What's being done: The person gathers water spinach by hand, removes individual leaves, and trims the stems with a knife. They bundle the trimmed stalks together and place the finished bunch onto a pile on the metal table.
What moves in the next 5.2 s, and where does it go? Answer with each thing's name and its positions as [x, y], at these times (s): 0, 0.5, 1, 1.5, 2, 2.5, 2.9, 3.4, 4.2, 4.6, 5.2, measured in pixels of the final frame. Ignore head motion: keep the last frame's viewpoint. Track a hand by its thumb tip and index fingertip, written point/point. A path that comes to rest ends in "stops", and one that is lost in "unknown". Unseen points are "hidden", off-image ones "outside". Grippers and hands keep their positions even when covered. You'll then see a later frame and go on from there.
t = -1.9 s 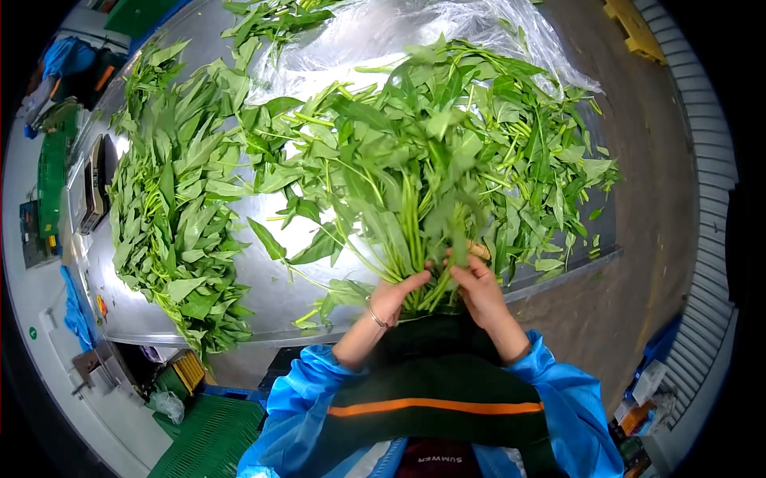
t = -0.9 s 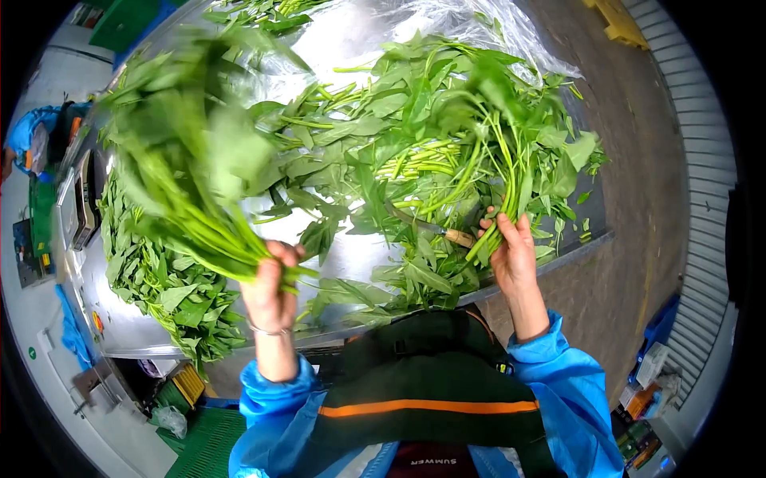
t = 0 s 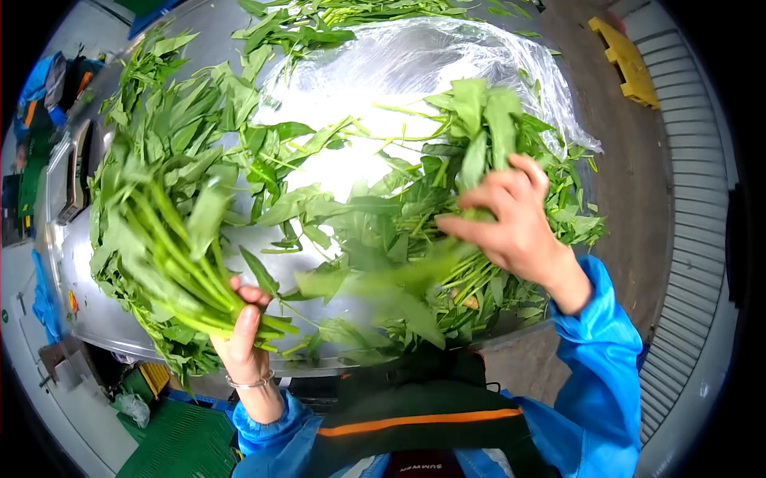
large water spinach bunch: [174, 251] [403, 260] [398, 255] [394, 277] [394, 271] [365, 264] [388, 272] [425, 270] [268, 310] [301, 315] [414, 308]
handful of water spinach scraps: hidden hidden hidden hidden hidden hidden hidden hidden [523, 222] [637, 311] outside
left hand: [253, 313]/[235, 278] [404, 331]/[408, 315] [408, 341]/[404, 316] [402, 334]/[406, 316] [407, 332]/[407, 312] [404, 330]/[403, 313] [437, 364]/[434, 339] [377, 309]/[390, 300] [267, 314]/[248, 273] [296, 333]/[256, 282] [414, 315]/[412, 279]
right hand: [472, 229]/[449, 223] [475, 300]/[487, 270] [427, 341]/[426, 321] [432, 315]/[428, 303] [420, 319]/[429, 293] [493, 295]/[495, 284] [412, 337]/[436, 288] [444, 328]/[455, 287] [494, 273]/[479, 264] [662, 349]/[669, 334] outside

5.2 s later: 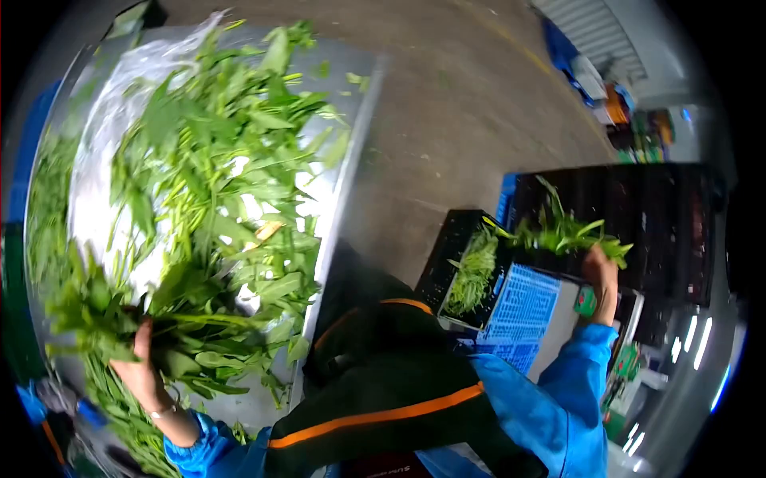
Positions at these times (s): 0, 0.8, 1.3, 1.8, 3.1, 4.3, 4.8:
large water spinach bunch: [150, 317] [175, 341] [176, 329] [141, 351] [133, 281] hidden hidden
wooden-handled knife: [259, 239] [203, 191] [175, 277] [164, 261] [254, 227] stops
left hand: [144, 323]/[128, 312] [168, 315]/[163, 307] [171, 304]/[168, 300] [147, 327]/[138, 325] [130, 364]/[118, 357] [213, 323]/[224, 314] [240, 313]/[225, 305]
right hand: [593, 250]/[594, 242] [220, 200]/[220, 205] [172, 287]/[168, 270] [178, 285]/[172, 266] [165, 252]/[116, 230] [201, 255]/[215, 254] [210, 297]/[212, 283]

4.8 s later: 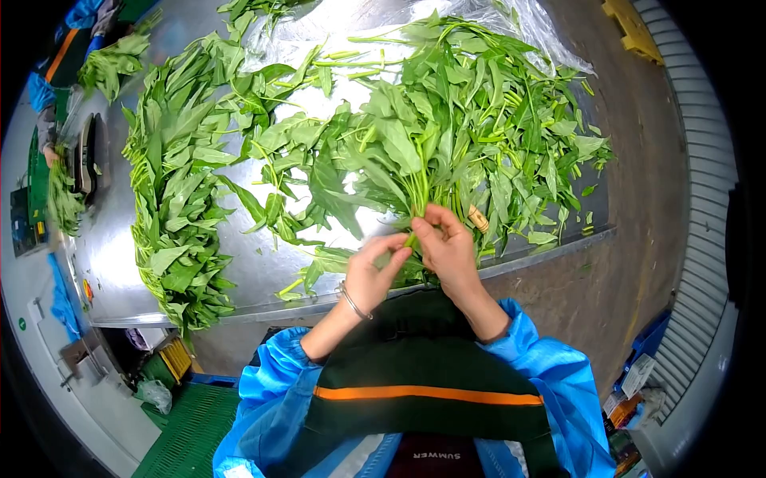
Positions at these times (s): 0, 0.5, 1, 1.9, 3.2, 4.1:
small water spinach bunch: [401, 173] [399, 182] [333, 198] [315, 178] [323, 186] [395, 164]
left hand: [404, 254]/[401, 233] [409, 229]/[414, 229] [333, 218]/[340, 197] [371, 218]/[368, 207] [370, 199]/[390, 194] [416, 210]/[421, 205]
right hand: [416, 222]/[419, 208] [430, 228]/[430, 226] [520, 172]/[510, 164] [493, 203]/[494, 198] [449, 188]/[452, 186] [425, 217]/[424, 216]

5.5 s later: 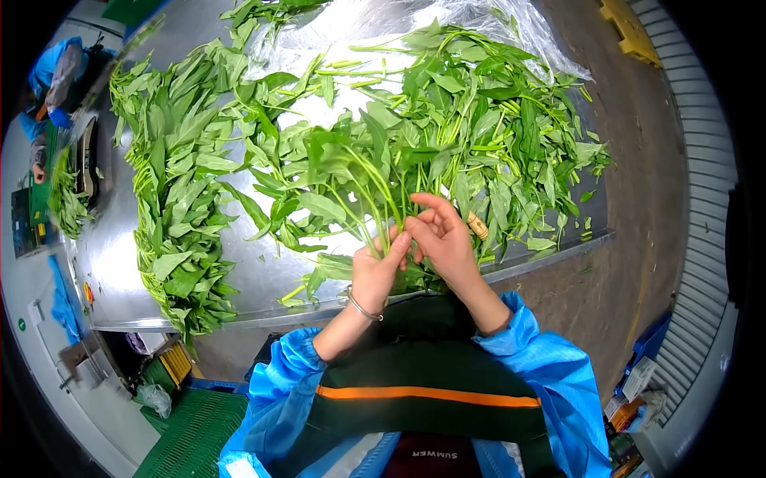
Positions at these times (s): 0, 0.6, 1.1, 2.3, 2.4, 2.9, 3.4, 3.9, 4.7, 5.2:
small water spinach bunch: [359, 185] [353, 184] [327, 197] [355, 180] [344, 179] [333, 192] [326, 190] [308, 192] [354, 187] [263, 182]
left hand: [404, 238]/[408, 229] [374, 220]/[389, 217] [389, 234]/[396, 223] [382, 225]/[395, 225] [358, 210]/[370, 209] [374, 229]/[381, 237] [366, 206]/[374, 214] [349, 218]/[355, 215] [394, 219]/[386, 207] [304, 196]/[304, 181]
right hand: [411, 222]/[411, 213] [412, 269]/[409, 267] [426, 213]/[440, 204] [401, 231]/[404, 222] [395, 267]/[397, 259] [440, 214]/[447, 205] [416, 266]/[421, 260] [456, 190]/[451, 188] [420, 250]/[419, 236] [492, 200]/[477, 177]

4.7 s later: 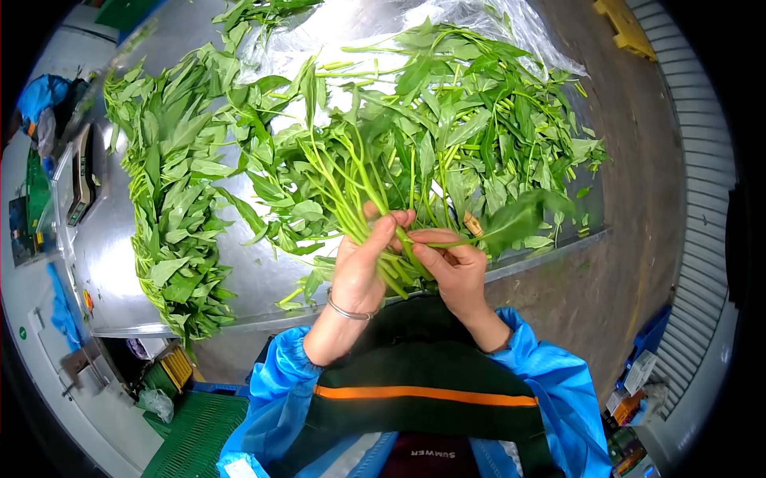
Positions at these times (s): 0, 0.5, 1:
small water spinach bunch: [347, 191] [256, 188] [301, 189]
left hand: [388, 222]/[380, 210] [297, 201]/[297, 185] [331, 218]/[330, 206]
right hand: [414, 252]/[414, 239] [487, 201]/[471, 177] [388, 271]/[379, 250]

